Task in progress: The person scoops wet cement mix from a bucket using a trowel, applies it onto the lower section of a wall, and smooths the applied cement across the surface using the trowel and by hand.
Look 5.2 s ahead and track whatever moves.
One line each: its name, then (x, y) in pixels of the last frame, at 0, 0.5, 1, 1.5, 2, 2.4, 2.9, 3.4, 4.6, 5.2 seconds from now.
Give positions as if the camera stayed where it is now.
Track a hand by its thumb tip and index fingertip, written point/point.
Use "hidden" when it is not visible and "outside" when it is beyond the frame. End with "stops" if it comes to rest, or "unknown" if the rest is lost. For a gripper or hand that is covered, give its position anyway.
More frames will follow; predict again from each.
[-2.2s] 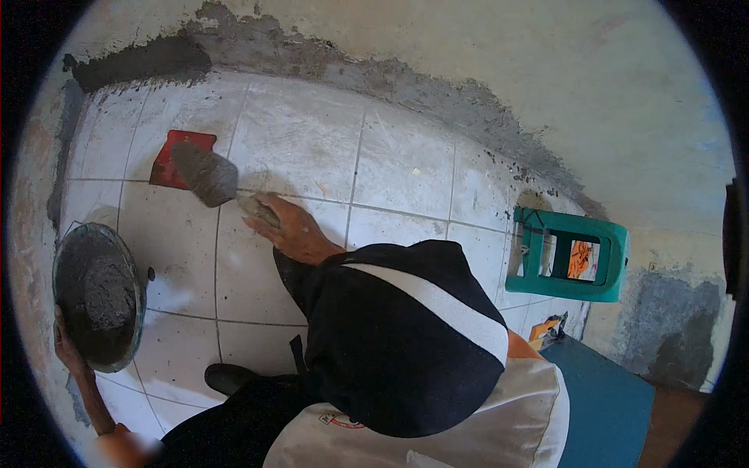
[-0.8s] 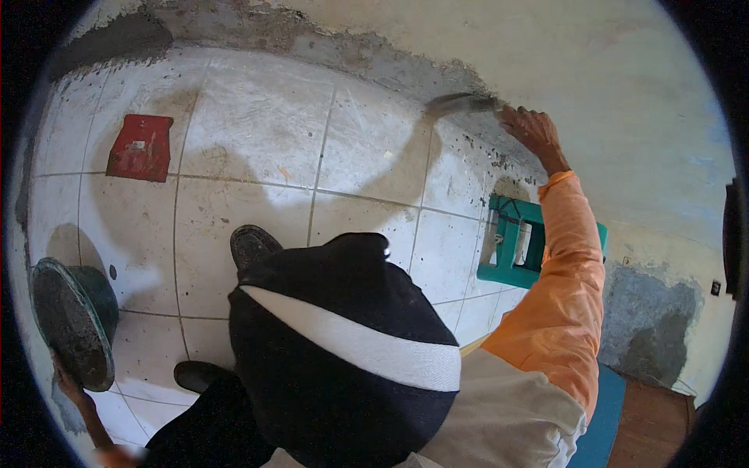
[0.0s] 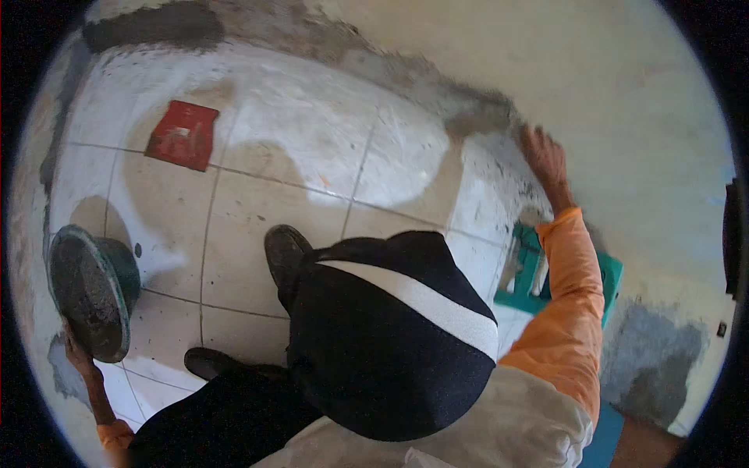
green bucket of cement: (92, 292) (99, 284) (101, 290) (100, 292) (100, 288) (101, 287) (101, 286) (102, 280) (95, 273) (96, 279)
metal trowel with wooden handle: (486, 117) (365, 31) (368, 49) (364, 42) (367, 20) (387, 27) (386, 33) (396, 35) (120, 291) (244, 234)
left hand: (71, 325)/(69, 314) (66, 318)/(72, 311) (68, 321)/(72, 313) (68, 323)/(70, 311) (68, 324)/(69, 314) (69, 318)/(72, 311) (67, 321)/(73, 314) (68, 317)/(73, 310) (52, 265)/(57, 260) (53, 305)/(59, 295)
right hand: (526, 144)/(531, 127) (378, 87)/(396, 75) (391, 97)/(408, 88) (394, 96)/(410, 82) (371, 82)/(394, 76) (370, 83)/(391, 74) (367, 82)/(386, 70) (372, 82)/(389, 66) (153, 268)/(146, 257) (311, 230)/(305, 202)

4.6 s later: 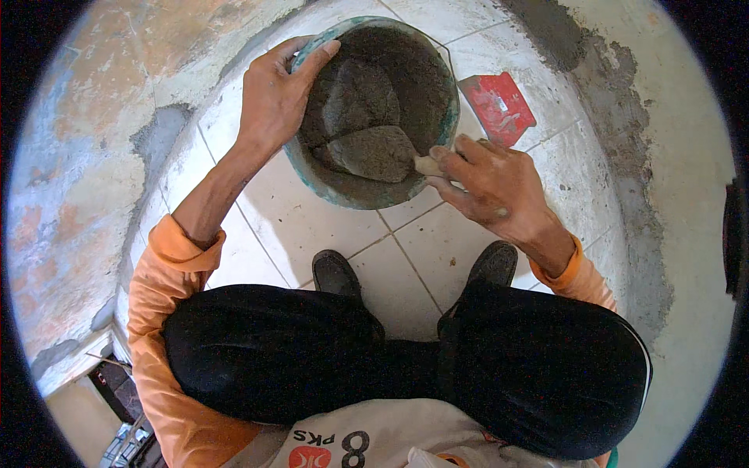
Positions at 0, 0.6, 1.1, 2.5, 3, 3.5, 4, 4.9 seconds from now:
green bucket of cement: (370, 113) (306, 106) (290, 114) (296, 114) (298, 113) (302, 113) (309, 114) (310, 109)
metal trowel with wooden handle: (380, 156) (506, 232) (570, 224) (648, 201) (671, 193) (625, 236) (623, 227) (635, 219)
left hand: (336, 49)/(328, 52) (241, 75)/(249, 76) (229, 93)/(238, 91) stops
right hand: (447, 183)/(448, 168) (547, 278)/(554, 255) (587, 279)/(580, 274) (633, 258)/(644, 245) (651, 245)/(664, 237) (620, 274)/(630, 266) (621, 258)/(629, 250) (628, 248)/(636, 240)

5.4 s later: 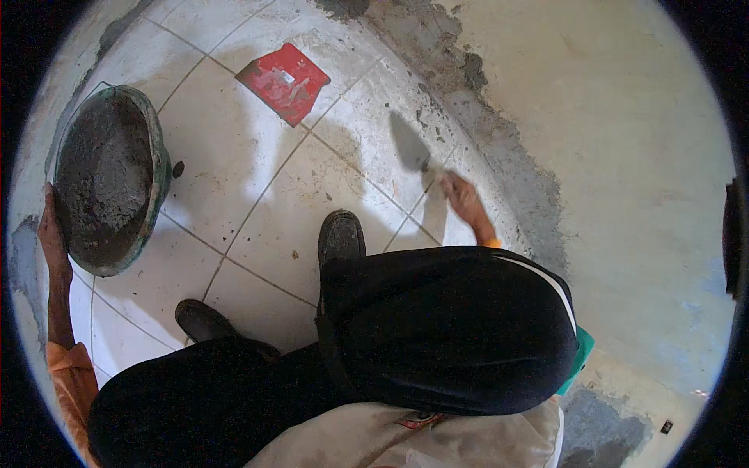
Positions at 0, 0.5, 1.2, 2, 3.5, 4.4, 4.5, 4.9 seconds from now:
green bucket of cement: (111, 179) (116, 186) (111, 183) (111, 182) (113, 180) (92, 208) (96, 206) (100, 203)
metal trowel with wooden handle: (412, 147) (426, 113) (380, 91) (464, 106) (395, 78) (378, 28) (373, 10) (364, 12)
left hand: (51, 196)/(52, 185) (55, 194)/(68, 199) (51, 195)/(64, 194) (49, 196)/(62, 195) (52, 190)/(70, 191) (39, 209)/(53, 209) stops
right hand: (448, 179)/(450, 171) (443, 156)/(455, 148) (393, 150)/(407, 134) (476, 147)/(485, 135) (377, 124)/(386, 106) (385, 75)/(400, 61) (384, 60)/(399, 47) (387, 56)/(390, 36)

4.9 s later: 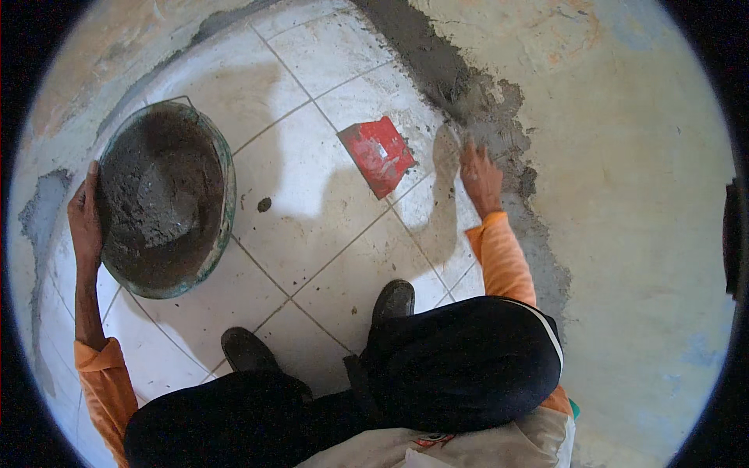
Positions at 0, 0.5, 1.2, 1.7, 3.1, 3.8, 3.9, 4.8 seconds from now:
metal trowel with wooden handle: (456, 108) (484, 80) (473, 56) (422, 69) (424, 61) (431, 84) (453, 81) (482, 86)
left hand: (94, 170)/(106, 180) (96, 171)/(104, 174) (95, 173)/(104, 175) (94, 175)/(101, 169) (95, 176)/(102, 175) (95, 175)/(103, 171) (95, 174)/(102, 172) (93, 180)/(95, 170)
right hand: (466, 154)/(472, 136) (479, 132)/(493, 116) (466, 98)/(479, 90) (425, 101)/(436, 90) (425, 95)/(436, 86) (444, 121)/(454, 108) (449, 124)/(459, 109) (480, 134)/(494, 119)

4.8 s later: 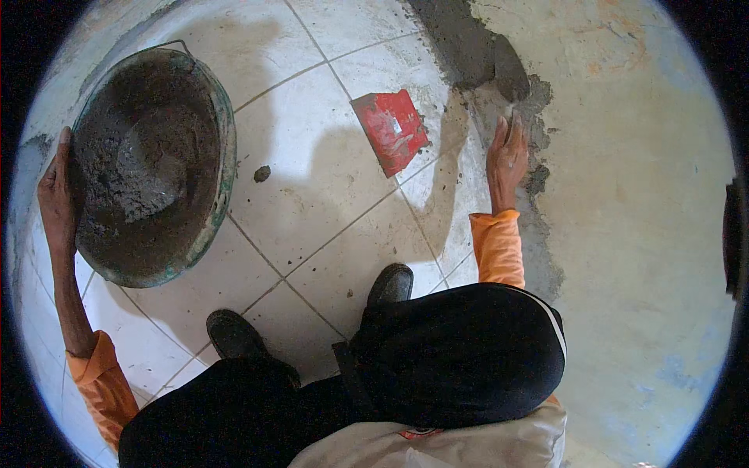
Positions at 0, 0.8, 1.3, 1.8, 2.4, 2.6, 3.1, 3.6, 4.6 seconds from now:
green bucket of cement: (152, 166) (151, 167) (152, 162) (151, 162) (156, 164) (158, 168) (153, 181) (158, 178) (150, 187)
metal trowel with wooden handle: (510, 75) (512, 66) (520, 102) (516, 129) (463, 37) outside outside outside (378, 87)
left hand: (67, 148)/(71, 136) (67, 145)/(76, 138) (67, 138)/(80, 140) (64, 139)/(81, 148) (65, 149)/(87, 169) (63, 155)/(86, 168) (61, 168)/(82, 178) stops
right hand: (501, 123)/(517, 110) (509, 114)/(521, 105) (506, 148)/(518, 137) (488, 172)/(493, 164) (478, 82)/(481, 64) outside (393, 2)/outside outside (399, 139)/(412, 120)

